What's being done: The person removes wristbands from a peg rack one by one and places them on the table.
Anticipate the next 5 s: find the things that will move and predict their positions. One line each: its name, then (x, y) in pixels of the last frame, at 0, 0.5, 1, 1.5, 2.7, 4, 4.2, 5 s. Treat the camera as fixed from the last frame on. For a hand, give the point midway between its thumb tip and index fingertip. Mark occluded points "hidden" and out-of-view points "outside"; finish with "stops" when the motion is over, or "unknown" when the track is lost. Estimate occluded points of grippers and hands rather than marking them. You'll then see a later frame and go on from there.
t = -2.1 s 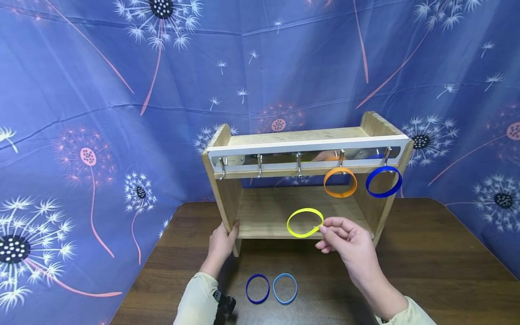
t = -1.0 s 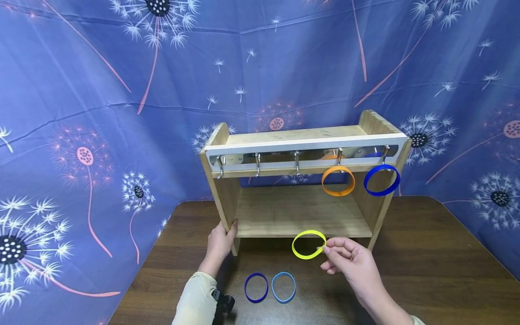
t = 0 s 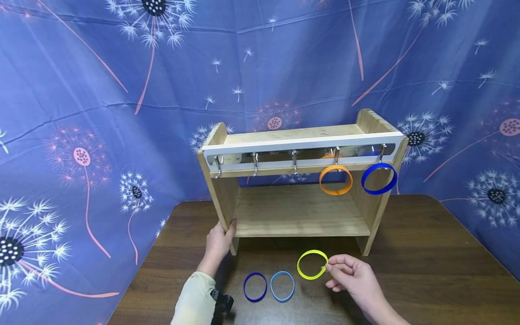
yellow wristband: (313, 265) (311, 274) (307, 285) (307, 287) stops
right hand: (334, 270) (331, 278) (326, 287) (326, 293) (331, 285) (340, 251) (341, 247) (347, 228)

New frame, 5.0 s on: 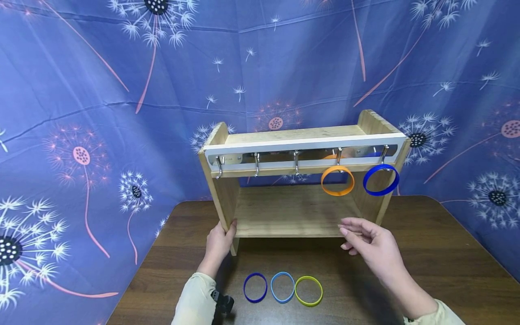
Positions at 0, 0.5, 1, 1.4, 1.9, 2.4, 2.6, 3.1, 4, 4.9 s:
orange wristband: (337, 181) (337, 181) (337, 181) (339, 181) (339, 182) (340, 182) (340, 183) (342, 184) (347, 185) (347, 191)
right hand: (348, 229) (350, 212) (347, 203) (348, 200) (352, 199) (356, 200) (357, 200) (361, 200) (368, 200) (369, 204)

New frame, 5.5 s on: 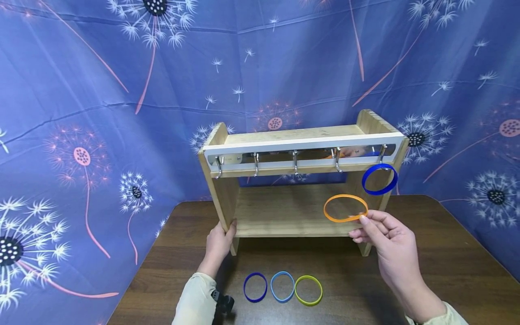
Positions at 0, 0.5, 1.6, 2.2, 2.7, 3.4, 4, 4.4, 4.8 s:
orange wristband: (346, 209) (350, 219) (345, 251) (340, 272) (336, 284) (336, 289) stops
right hand: (368, 221) (373, 233) (366, 261) (361, 279) (357, 290) (357, 300) (359, 299) (361, 289) (364, 278)

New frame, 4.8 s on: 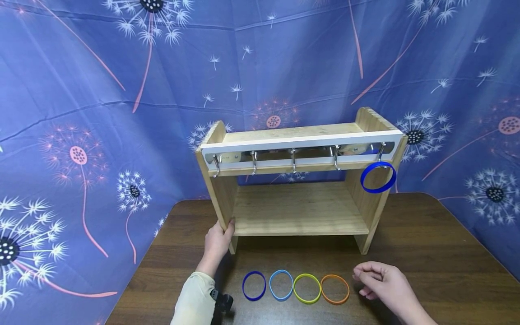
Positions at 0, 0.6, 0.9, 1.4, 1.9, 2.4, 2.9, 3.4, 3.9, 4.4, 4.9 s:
right hand: (362, 276) (366, 260) (368, 248) (372, 232) (378, 217) (383, 204) (383, 199) (390, 201) (394, 199) (397, 197) (398, 202)

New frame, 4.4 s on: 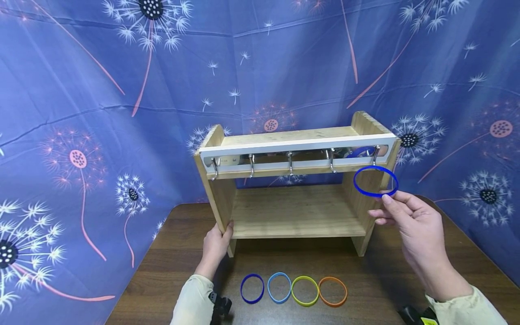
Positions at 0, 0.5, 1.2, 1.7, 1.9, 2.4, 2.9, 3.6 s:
royal blue wristband: (375, 181) (377, 185) (376, 196) (373, 208) (373, 212) (369, 231) (364, 246) (364, 267)
right hand: (392, 198) (392, 203) (393, 214) (391, 224) (393, 229) (390, 246) (386, 259) (385, 279)

